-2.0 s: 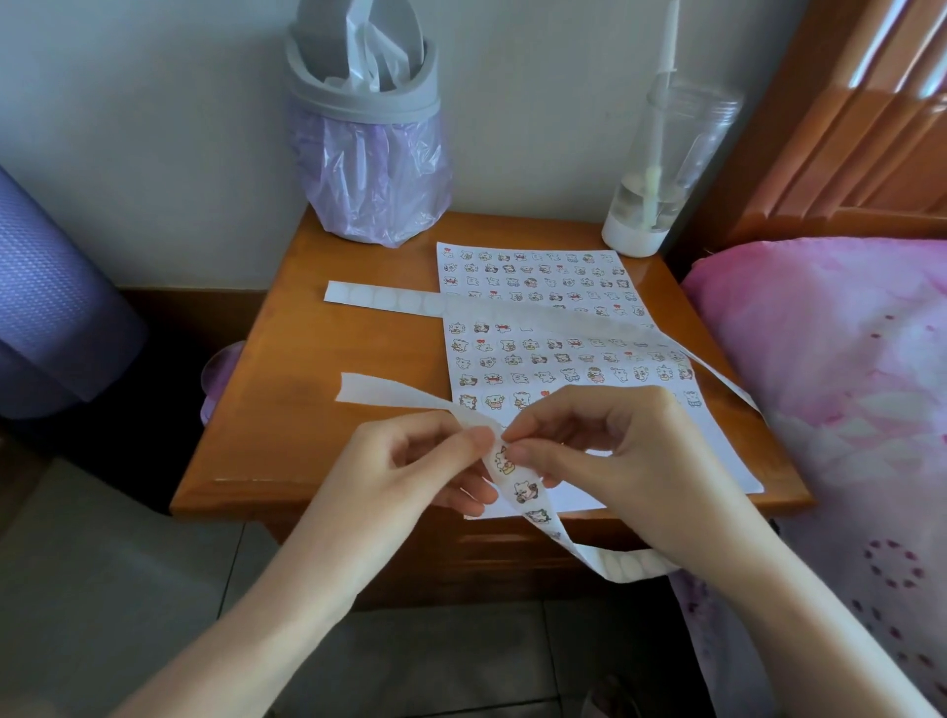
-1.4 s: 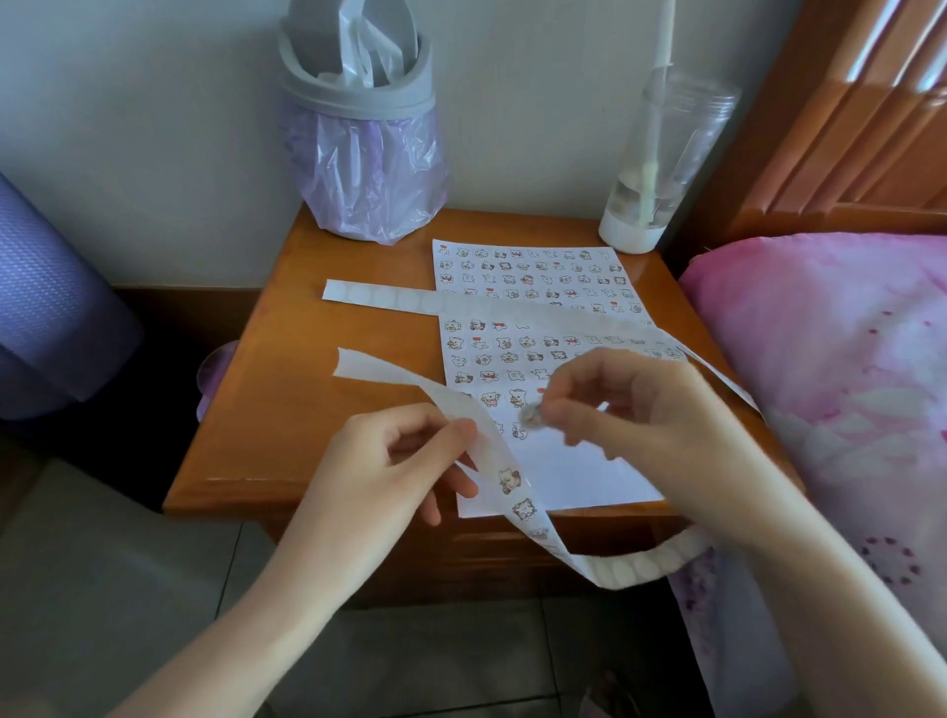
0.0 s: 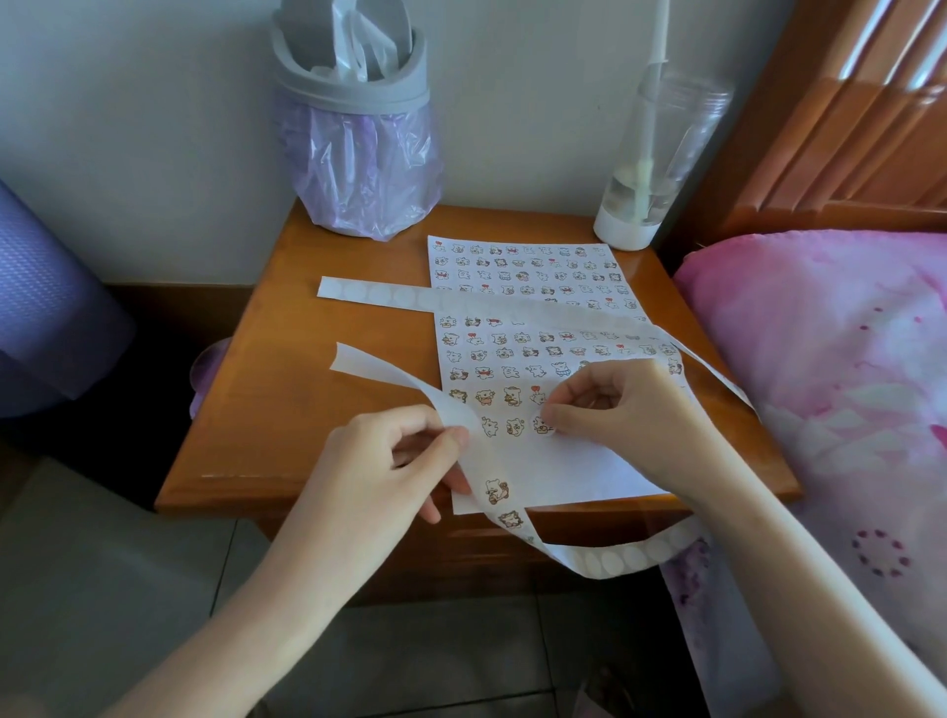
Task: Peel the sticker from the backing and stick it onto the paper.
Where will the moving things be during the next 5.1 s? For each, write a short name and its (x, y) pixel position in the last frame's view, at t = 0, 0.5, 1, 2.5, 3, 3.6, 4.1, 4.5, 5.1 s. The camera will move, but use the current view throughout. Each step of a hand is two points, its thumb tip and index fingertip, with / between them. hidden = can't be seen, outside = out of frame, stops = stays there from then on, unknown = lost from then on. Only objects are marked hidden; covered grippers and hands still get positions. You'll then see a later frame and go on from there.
round sticker with dark cartoon figures: (497, 490) (496, 491) (493, 492) (497, 448) (499, 450) (577, 387) (576, 416) (571, 419) (569, 420)
round sticker with square cartoon: (511, 520) (509, 519) (506, 522) (510, 480) (512, 481) (517, 486) (510, 494) stops
left hand: (467, 425)/(475, 427) (465, 424)/(474, 432) (463, 426)/(472, 430) (475, 403)/(492, 443) (480, 398)/(496, 444) (476, 416)/(497, 431) (475, 424)/(491, 426) (476, 425)/(487, 421) (476, 423)/(489, 430)
right hand: (538, 411)/(542, 411) (519, 417)/(549, 393) (530, 421)/(547, 398) (498, 447)/(494, 436) (499, 443)/(498, 436) (578, 382)/(578, 376) (568, 403)/(568, 404) (566, 404)/(565, 404) (560, 407)/(563, 404)

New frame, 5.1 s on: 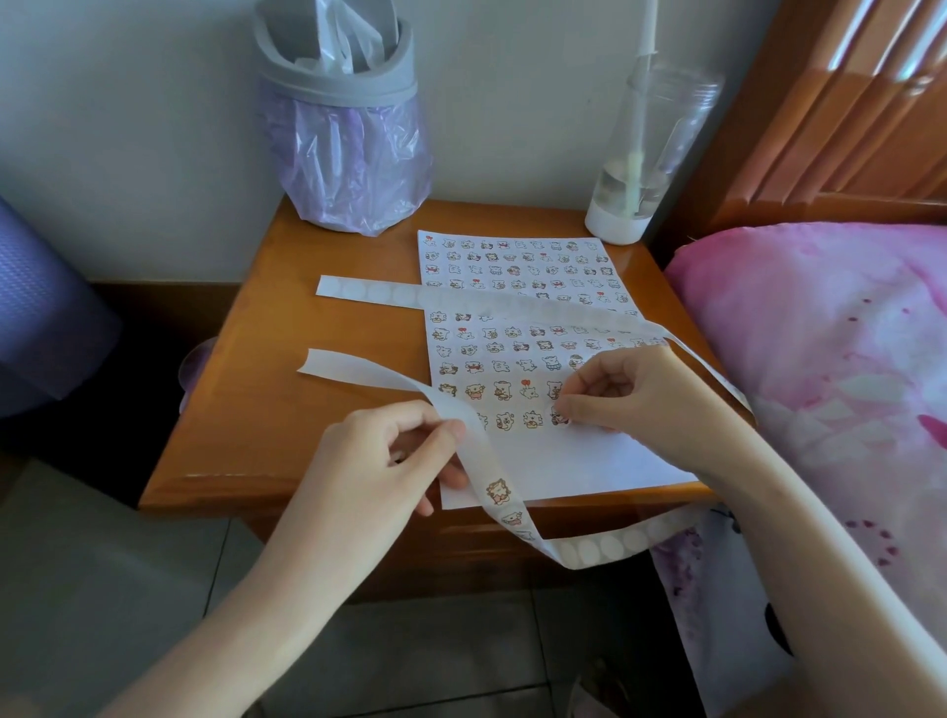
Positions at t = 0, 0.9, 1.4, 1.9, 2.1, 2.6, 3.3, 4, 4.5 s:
round sticker with square cartoon: (499, 490) (496, 491) (491, 472) (495, 457) (491, 454) (489, 447) (488, 450) (594, 408) (587, 411)
round sticker with cat in bowl: (512, 518) (510, 520) (507, 500) (511, 489) (508, 486) (505, 481) (506, 478) (504, 491) (504, 491)
left hand: (465, 418)/(478, 425) (465, 421)/(479, 426) (452, 399)/(468, 429) (476, 413)/(486, 443) (471, 409)/(485, 440) (463, 401)/(487, 429) (465, 403)/(490, 437) (466, 420)/(486, 425) (467, 418)/(485, 421)
right hand: (550, 401)/(553, 398) (544, 416)/(564, 391) (495, 463)/(489, 443) (499, 452)/(486, 432) (500, 448)/(488, 437) (498, 442)/(480, 421) (490, 436)/(487, 429) (587, 393)/(585, 396) (577, 391)/(577, 395)

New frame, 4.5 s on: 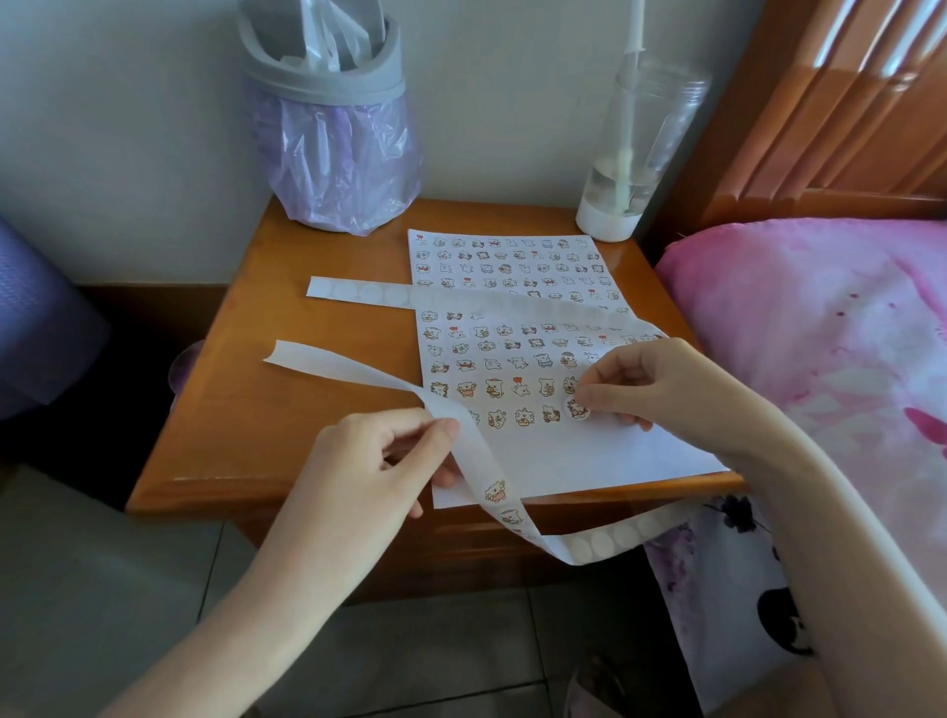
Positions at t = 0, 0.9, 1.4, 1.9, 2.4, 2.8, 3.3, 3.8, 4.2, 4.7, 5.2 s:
round sticker with cat in bowl: (496, 490) (494, 490) (493, 492) (493, 486) (490, 456) (486, 441) (487, 445) (617, 381) (603, 405) stops
round cartoon cat sticker: (511, 517) (511, 517) (509, 518) (510, 513) (511, 487) (504, 476) (505, 475) (501, 475) (498, 480) stops
left hand: (458, 418)/(476, 420) (457, 421)/(477, 420) (457, 420)/(472, 409) (449, 412)/(468, 413) (441, 380)/(476, 432) (465, 406)/(483, 440) (465, 411)/(481, 442) (458, 415)/(480, 433) (457, 416)/(476, 428) (457, 416)/(468, 409) (456, 419)/(468, 409)
right hand: (569, 389)/(568, 393) (564, 394)/(568, 397) (568, 409)/(580, 389) (560, 366)/(568, 367) (492, 456)/(486, 435) (490, 443)/(479, 419) (487, 439)/(485, 431) (613, 368)/(608, 380) (598, 391)/(592, 396) stops

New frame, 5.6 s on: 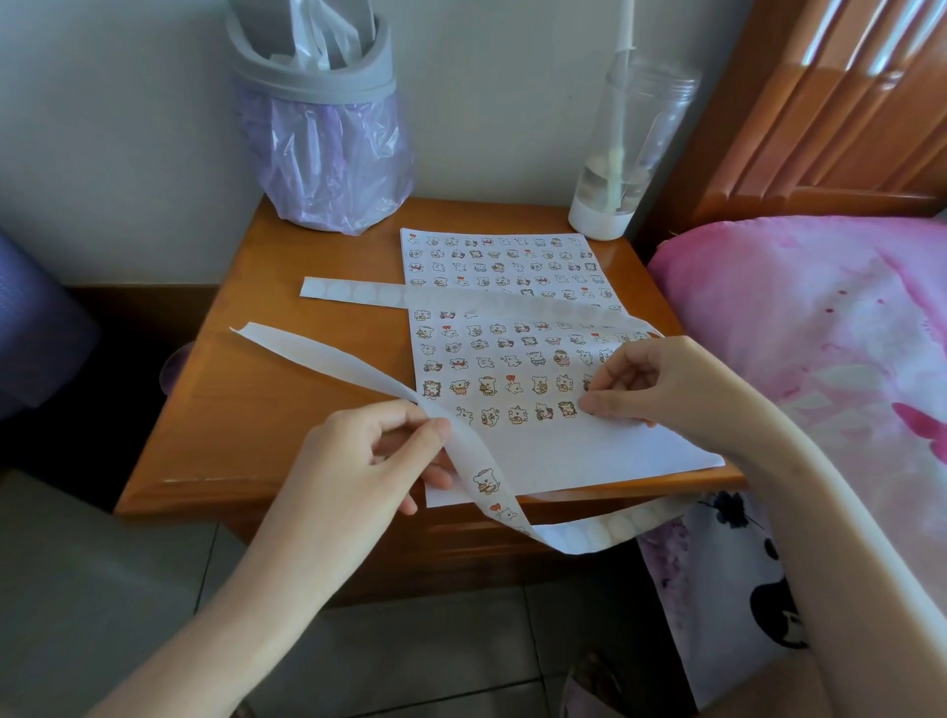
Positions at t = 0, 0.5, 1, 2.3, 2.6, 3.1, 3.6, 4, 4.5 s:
round cartoon cat sticker: (485, 481) (486, 481) (486, 480) (478, 444) (478, 443) (475, 442) (616, 369) (623, 392) (619, 402)
round cat sticker with red heart: (502, 511) (502, 511) (502, 510) (499, 474) (499, 471) (498, 470) (496, 476) (492, 480) (490, 483)
left hand: (448, 418)/(459, 409) (449, 419)/(458, 412) (448, 418)/(458, 415) (461, 405)/(472, 440) (460, 404)/(472, 437) (456, 405)/(468, 438) (456, 409)/(470, 438) (451, 415)/(469, 418) (449, 417)/(462, 419)
right hand: (575, 400)/(584, 394) (579, 413)/(592, 373) (581, 387)/(591, 369) (481, 435)/(473, 429) (480, 433)/(474, 427) (479, 431)/(469, 428) (613, 356)/(610, 361) (616, 377)/(614, 386) (612, 388)/(610, 394)

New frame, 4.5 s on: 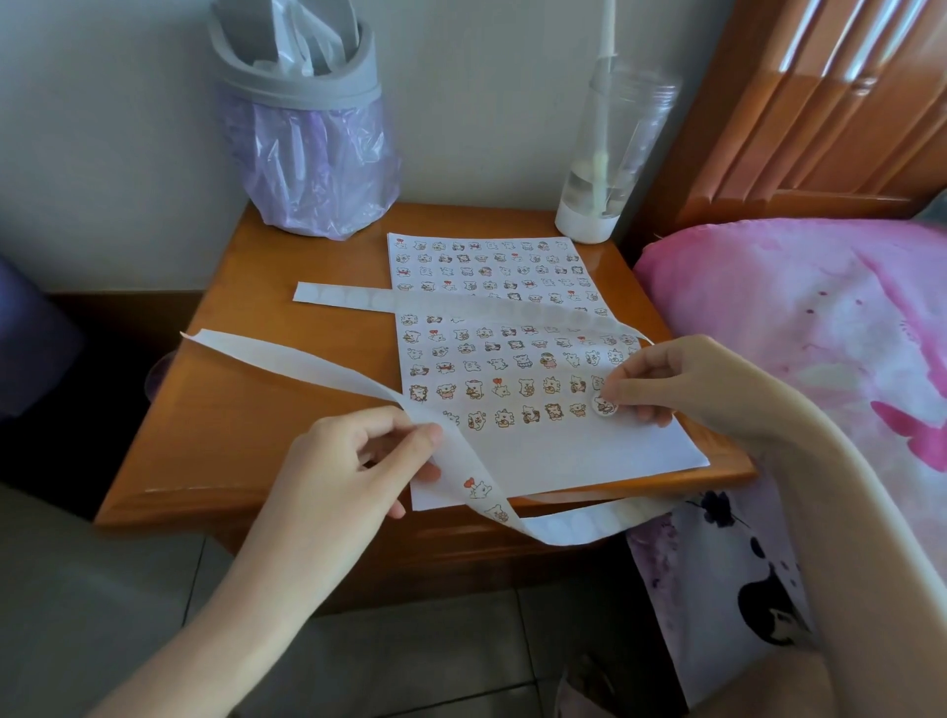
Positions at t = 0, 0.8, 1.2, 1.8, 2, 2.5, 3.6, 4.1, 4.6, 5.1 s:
round cat sticker with red heart: (476, 487) (477, 487) (476, 490) (469, 491) (470, 493) (467, 478) (464, 472) (467, 473) (608, 397) (632, 403)
left hand: (434, 421)/(448, 424) (435, 421)/(450, 428) (437, 421)/(447, 423) (432, 422)/(443, 432) (434, 420)/(446, 434) (429, 410)/(445, 425) (455, 419)/(472, 433) (459, 421)/(477, 459) (451, 421)/(469, 424) (453, 428)/(466, 425)
right hand: (598, 390)/(596, 396) (591, 390)/(593, 395) (578, 398)/(596, 397) (588, 409)/(610, 385) (602, 394)/(611, 382) (483, 460)/(471, 437) (481, 458)/(468, 446) (472, 462)/(468, 454) (608, 381)/(599, 386) (624, 384)/(623, 393)

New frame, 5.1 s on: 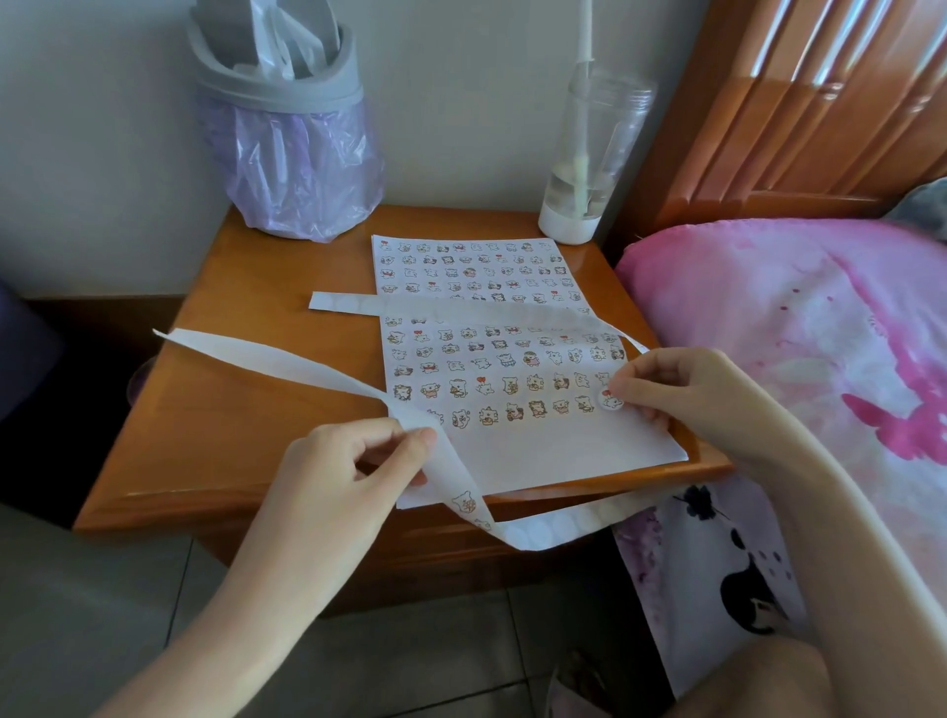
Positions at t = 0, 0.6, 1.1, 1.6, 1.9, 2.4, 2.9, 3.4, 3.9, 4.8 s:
left hand: (435, 426)/(449, 423) (434, 430)/(447, 430) (437, 429)/(449, 424) (437, 428)/(449, 435) (433, 419)/(446, 436) (418, 403)/(443, 451) (448, 423)/(470, 453) (448, 423)/(472, 451) (445, 419)/(465, 459) (440, 417)/(461, 463)
right hand: (606, 381)/(605, 389) (600, 384)/(602, 389) (594, 393)/(604, 390) (605, 385)/(613, 371) (615, 369)/(614, 363) (471, 470)/(467, 445) (471, 462)/(453, 449) (470, 467)/(459, 455) (467, 468)/(455, 456) (464, 464)/(453, 449)

